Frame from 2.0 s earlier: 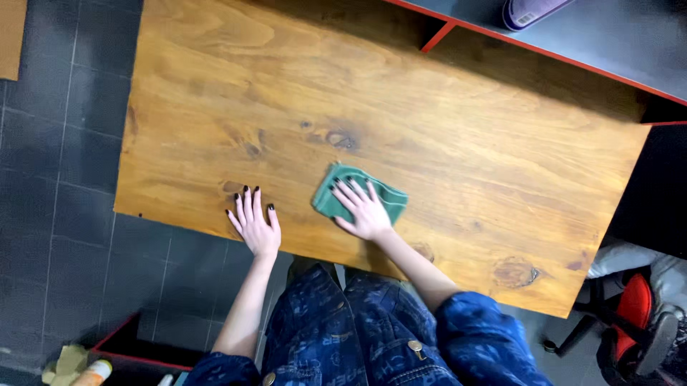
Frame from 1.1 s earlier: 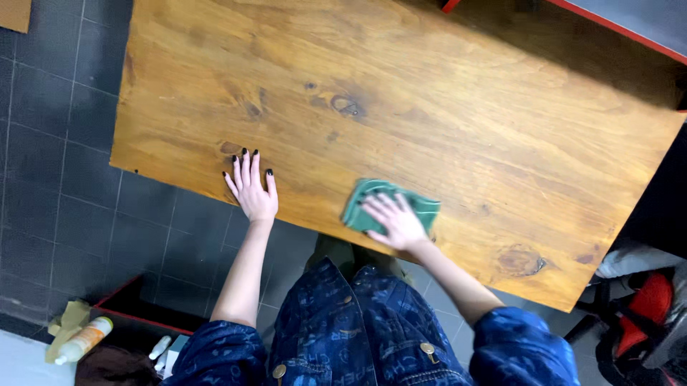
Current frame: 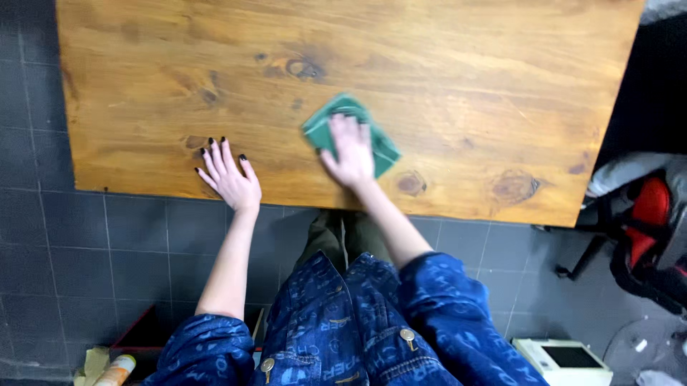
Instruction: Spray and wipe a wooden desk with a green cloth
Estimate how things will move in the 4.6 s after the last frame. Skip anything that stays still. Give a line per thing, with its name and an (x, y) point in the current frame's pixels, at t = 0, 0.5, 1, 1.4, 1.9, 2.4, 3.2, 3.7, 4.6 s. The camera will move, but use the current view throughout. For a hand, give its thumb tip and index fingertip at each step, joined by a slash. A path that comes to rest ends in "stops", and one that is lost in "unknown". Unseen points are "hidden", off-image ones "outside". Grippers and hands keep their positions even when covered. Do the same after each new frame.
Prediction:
green cloth: (351, 137) (438, 185) (405, 176) (491, 145) (460, 194) (462, 141) (461, 202) (462, 149) (498, 186)
left hand: (242, 159)/(224, 140) (276, 171)/(264, 149) (347, 175)/(334, 156) (369, 175)/(356, 158) stops
right hand: (321, 152)/(328, 118) (408, 195)/(414, 169) (378, 195)/(373, 169) (460, 150)/(470, 124) (436, 219)/(426, 197) (433, 156)/(438, 128) (442, 229)/(428, 209) (433, 168)/(434, 140) (468, 201)/(471, 176)

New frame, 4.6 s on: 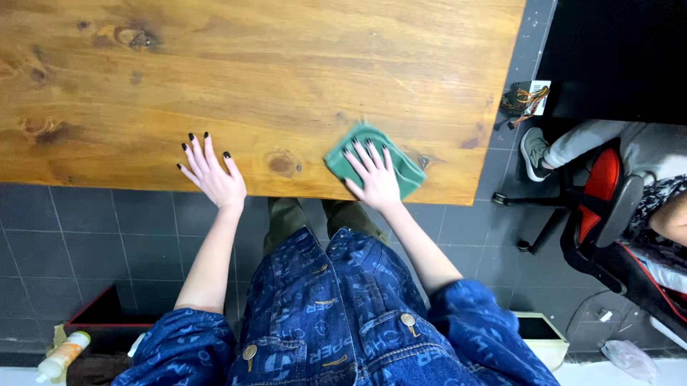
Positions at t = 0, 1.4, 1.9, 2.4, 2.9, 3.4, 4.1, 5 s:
green cloth: (375, 163) (445, 71) (472, 91) (396, 74) outside (440, 58) (370, 67) (357, 61)
right hand: (344, 181)/(344, 153) (411, 65)/(436, 33) (441, 78)/(468, 49) (359, 85)/(368, 50) outside (405, 60)/(422, 28) (334, 85)/(338, 51) (327, 87)/(325, 50)

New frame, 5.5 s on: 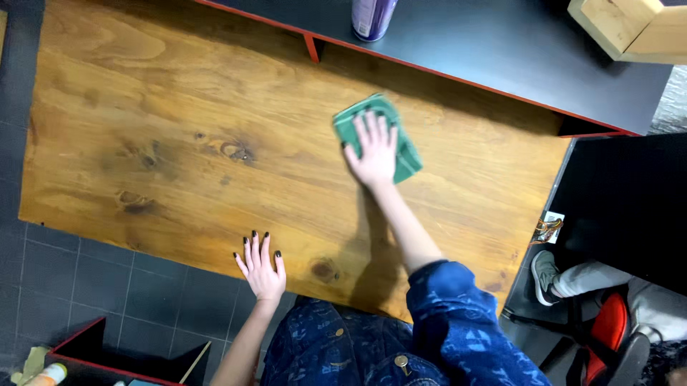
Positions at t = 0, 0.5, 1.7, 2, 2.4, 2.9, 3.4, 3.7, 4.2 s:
green cloth: (377, 138) (419, 184) (337, 134) (389, 206) (399, 137) (445, 228) (395, 200) (468, 252) (436, 210)
right hand: (347, 148)/(355, 119) (388, 192)/(395, 165) (309, 151)/(309, 120) (361, 222)/(361, 193) (369, 139)/(381, 111) (413, 231)/(424, 207) (363, 207)/(372, 179) (437, 246)/(454, 226) (405, 212)/(419, 188)

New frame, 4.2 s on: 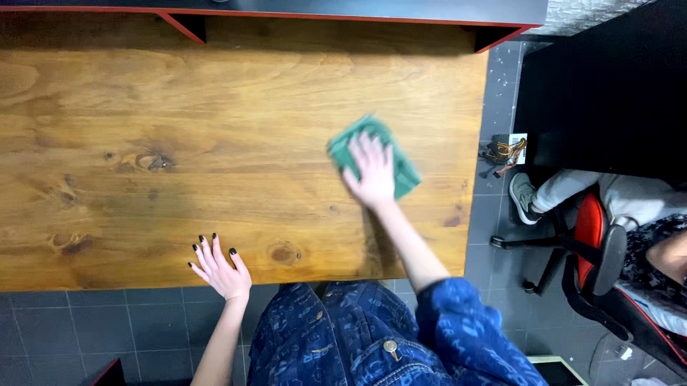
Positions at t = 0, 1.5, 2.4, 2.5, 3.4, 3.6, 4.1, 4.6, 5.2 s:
green cloth: (374, 160) (383, 161) (422, 171) (382, 181) (345, 235) (386, 259) (434, 247) (328, 269) (439, 241)
right hand: (344, 170)/(350, 142) (355, 161)/(366, 132) (393, 162)/(417, 138) (351, 184)/(365, 154) (320, 256)/(315, 226) (358, 277)/(355, 249) (406, 254)/(411, 227) (310, 295)/(294, 276) (414, 231)/(434, 210)

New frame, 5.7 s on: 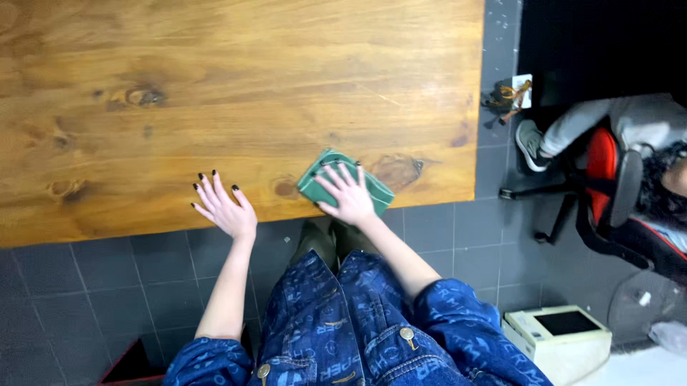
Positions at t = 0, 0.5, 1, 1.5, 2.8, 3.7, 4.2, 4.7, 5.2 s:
green cloth: (345, 187) (450, 179) (466, 65) (352, 85) (367, 108) (315, 174) (355, 20) (293, 163) (297, 98)
left hand: (234, 189)/(215, 173) (235, 187)/(217, 171) (261, 165)/(239, 159) (259, 164)/(237, 158) (258, 170)/(235, 161) (210, 199)/(185, 199) (207, 201)/(188, 195) (207, 206)/(188, 199) (215, 207)/(191, 201)
right hand: (317, 205)/(313, 177) (423, 170)/(442, 147) (434, 59)/(452, 27) (331, 114)/(316, 81) (354, 142)/(332, 124) (308, 202)/(285, 195) (331, 14)/outside (284, 192)/(262, 179) (277, 114)/(265, 84)

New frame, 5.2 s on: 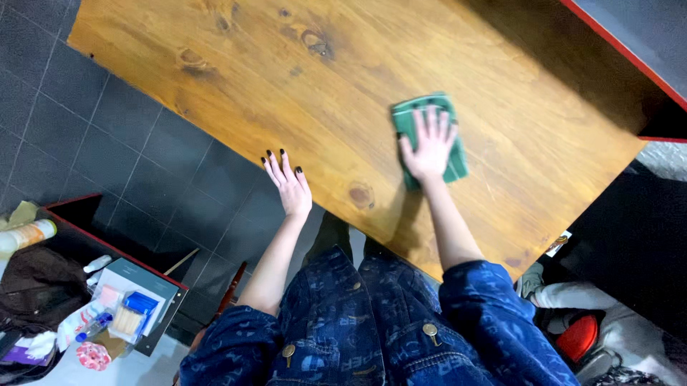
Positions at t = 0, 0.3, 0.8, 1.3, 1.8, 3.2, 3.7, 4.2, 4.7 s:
green cloth: (428, 140) (359, 195) (495, 233) (414, 228) (525, 262) (558, 140) (438, 182) (430, 124) (389, 147)
left hand: (297, 169)/(284, 151) (298, 172)/(285, 154) (299, 170)/(286, 152) (330, 179)/(319, 159) (372, 186)/(364, 166) (371, 187)/(365, 165) (360, 188)/(358, 167) (287, 177)/(273, 157) (249, 148)/(235, 124)
right hand: (402, 138)/(414, 111) (332, 211)/(326, 185) (475, 219)/(494, 201) (386, 239)/(385, 216) (503, 245)/(527, 232) (534, 124)/(565, 103) (409, 199)/(403, 173) (406, 112)/(427, 87) (360, 158)/(364, 128)

